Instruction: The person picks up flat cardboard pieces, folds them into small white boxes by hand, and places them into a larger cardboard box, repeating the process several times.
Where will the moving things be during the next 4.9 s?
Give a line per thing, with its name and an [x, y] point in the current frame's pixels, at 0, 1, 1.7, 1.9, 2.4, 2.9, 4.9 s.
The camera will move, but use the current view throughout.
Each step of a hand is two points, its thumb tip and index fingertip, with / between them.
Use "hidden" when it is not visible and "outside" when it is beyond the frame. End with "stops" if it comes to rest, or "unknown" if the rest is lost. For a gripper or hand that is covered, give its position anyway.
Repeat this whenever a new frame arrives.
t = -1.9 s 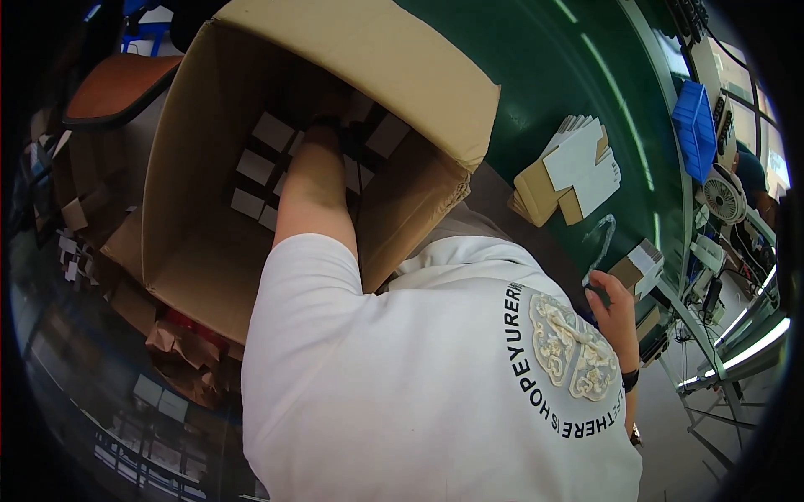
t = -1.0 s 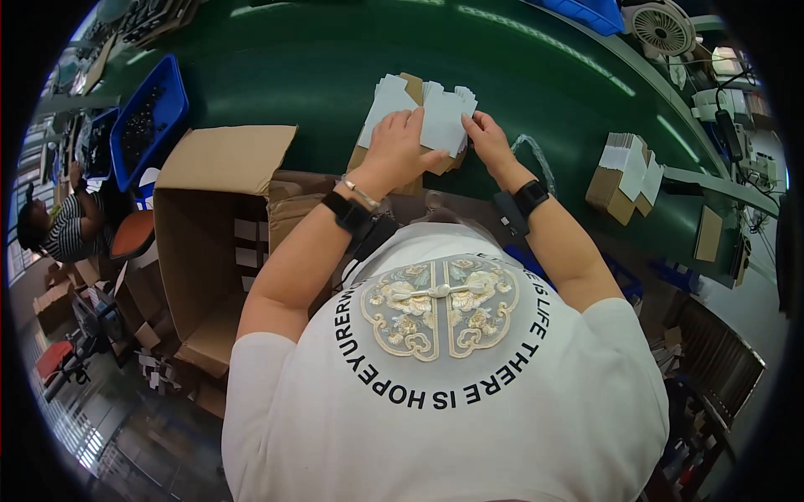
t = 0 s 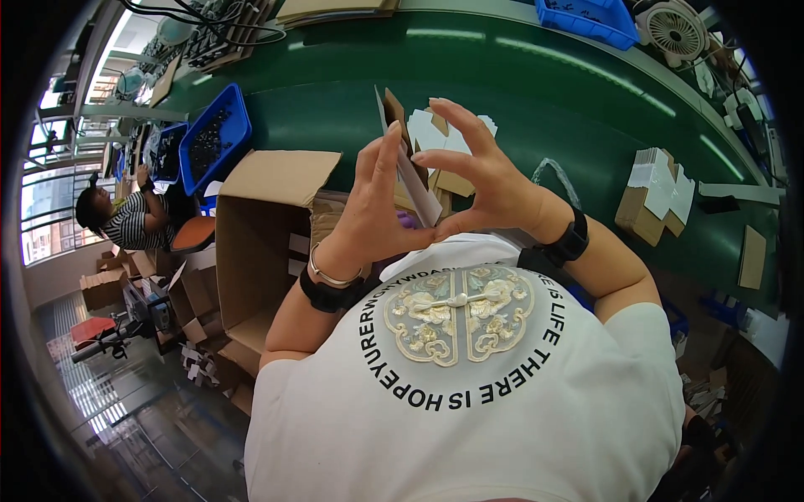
small white cardboard box: [407, 161] [432, 208] [420, 217] [424, 224] [420, 231] [405, 235] hidden
left hand: [435, 228]/[399, 123] [402, 218]/[402, 185] [380, 208]/[411, 177] [414, 199]/[427, 178] [414, 236]/[417, 182] [383, 277]/[399, 248] [306, 217]/[306, 210]
right hand: [437, 234]/[424, 140] [470, 222]/[477, 170] [442, 211]/[425, 183] [445, 211]/[428, 183] [433, 219]/[421, 196] [443, 230]/[406, 202] [537, 228]/[533, 212]

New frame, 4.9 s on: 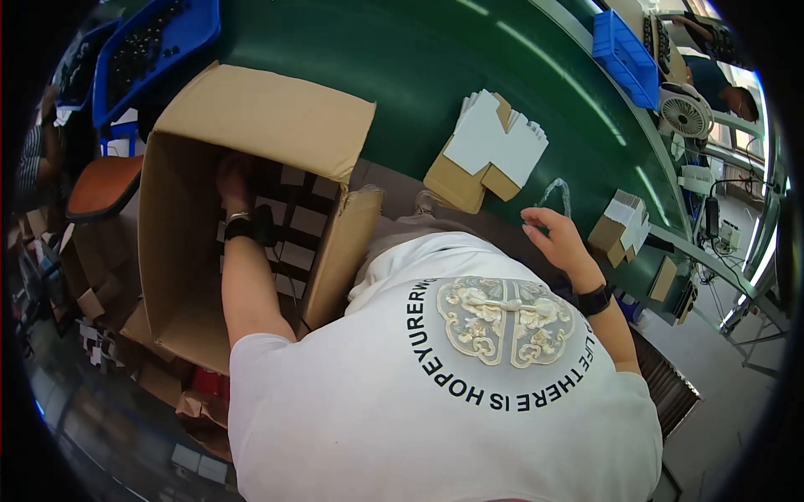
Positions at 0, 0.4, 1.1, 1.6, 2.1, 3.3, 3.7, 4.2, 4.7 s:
small white cardboard box: [490, 144] [490, 144] [479, 127] [516, 154] [533, 223] [500, 235] [490, 226] [489, 216] [504, 211]
left hand: [238, 163]/[239, 155] [446, 172]/[441, 140] [464, 172]/[481, 98] [468, 202]/[489, 111] [470, 243]/[504, 144] [469, 205]/[500, 191] [476, 218]/[487, 168] [426, 229]/[423, 223] [450, 211]/[462, 208]
right hand: [528, 228]/[526, 212] [503, 154]/[504, 150] [500, 183]/[499, 157] [486, 217]/[527, 155] [517, 249]/[543, 210] [502, 213]/[494, 184] [486, 212]/[480, 179] [498, 212]/[507, 185] [506, 205]/[530, 188]

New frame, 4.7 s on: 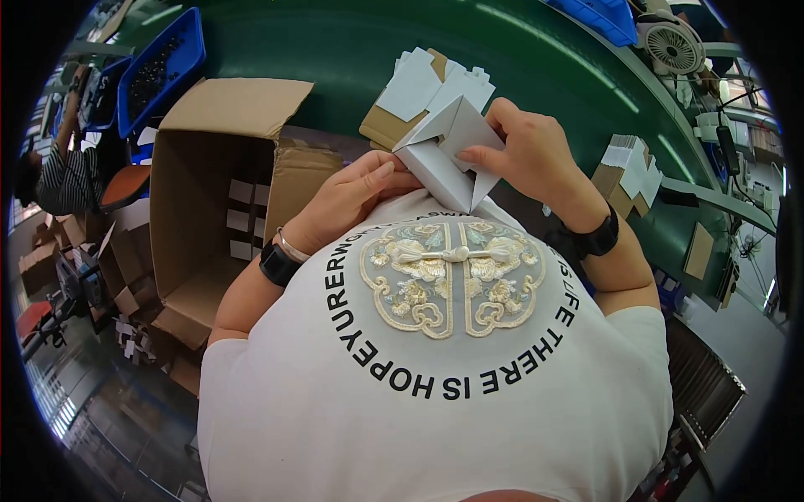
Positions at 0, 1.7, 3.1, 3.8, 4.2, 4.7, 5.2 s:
small white cardboard box: [450, 154] [314, 236] hidden hidden hidden hidden hidden
small white cardboard box: [425, 93] [425, 93] [409, 96] [391, 97] [382, 102] [392, 85] [428, 72]
left hand: [386, 163]/[415, 164] [318, 272]/[323, 269] [446, 133]/[430, 71] [445, 124]/[425, 64] [410, 158]/[424, 99] [414, 147]/[424, 73] [439, 120]/[380, 17]
right hand: [467, 155]/[495, 131] [522, 156]/[520, 146] [469, 120]/[471, 116] [455, 94]/[470, 80] [463, 111]/[473, 105] [455, 129]/[466, 100] [432, 115]/[464, 71]

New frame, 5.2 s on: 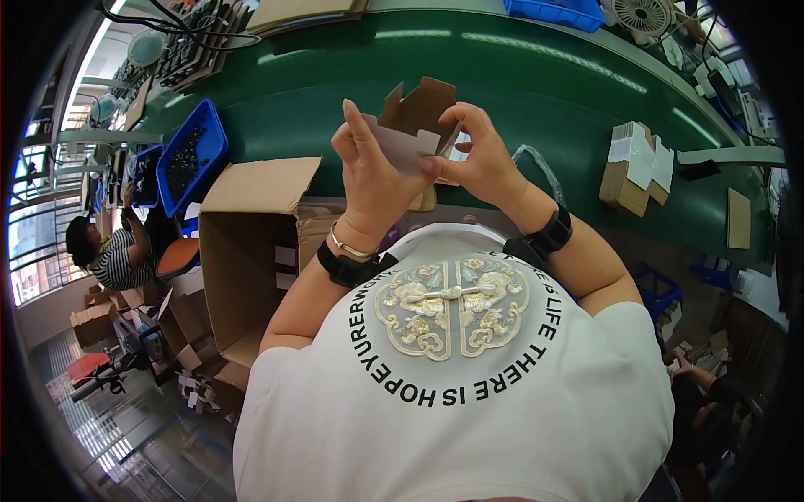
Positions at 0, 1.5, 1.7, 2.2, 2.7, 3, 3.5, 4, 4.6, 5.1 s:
small white cardboard box: [412, 132] [424, 209] [425, 219] [433, 218] [441, 200] [439, 189] [250, 233] [337, 258] [358, 263] hidden
left hand: [434, 171]/[352, 103] [396, 204]/[412, 157] [405, 208]/[410, 162] [428, 216]/[422, 155] [413, 239]/[422, 232] [387, 208]/[420, 201] [263, 258]/[264, 254] [342, 293]/[345, 290] [367, 298]/[369, 297] [306, 278]/[307, 277]
right hand: [426, 169]/[443, 121] [435, 200]/[419, 173] [440, 203]/[425, 175] [435, 204]/[429, 184] [453, 188]/[457, 169] [457, 183]/[464, 163] [489, 181]/[473, 158] [512, 195]/[499, 175] [511, 201]/[501, 183] [504, 149]/[514, 142]

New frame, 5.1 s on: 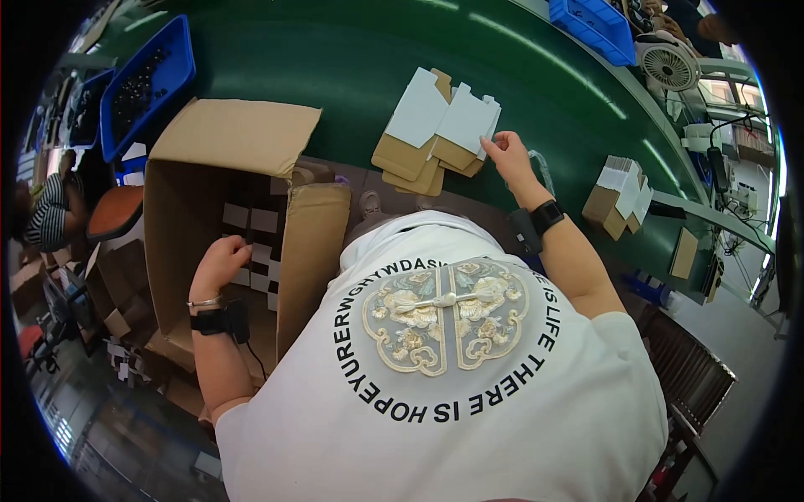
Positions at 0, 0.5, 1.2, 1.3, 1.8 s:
left hand: [251, 250]/[251, 249] [430, 109]/[432, 101] [414, 121]/[417, 113] [414, 130]/[418, 122] [417, 131]/[416, 110]
right hand: [482, 143]/[493, 138] [441, 161]/[444, 152] [375, 185]/[351, 155] [378, 183]/[352, 160] [380, 170]/[355, 155]

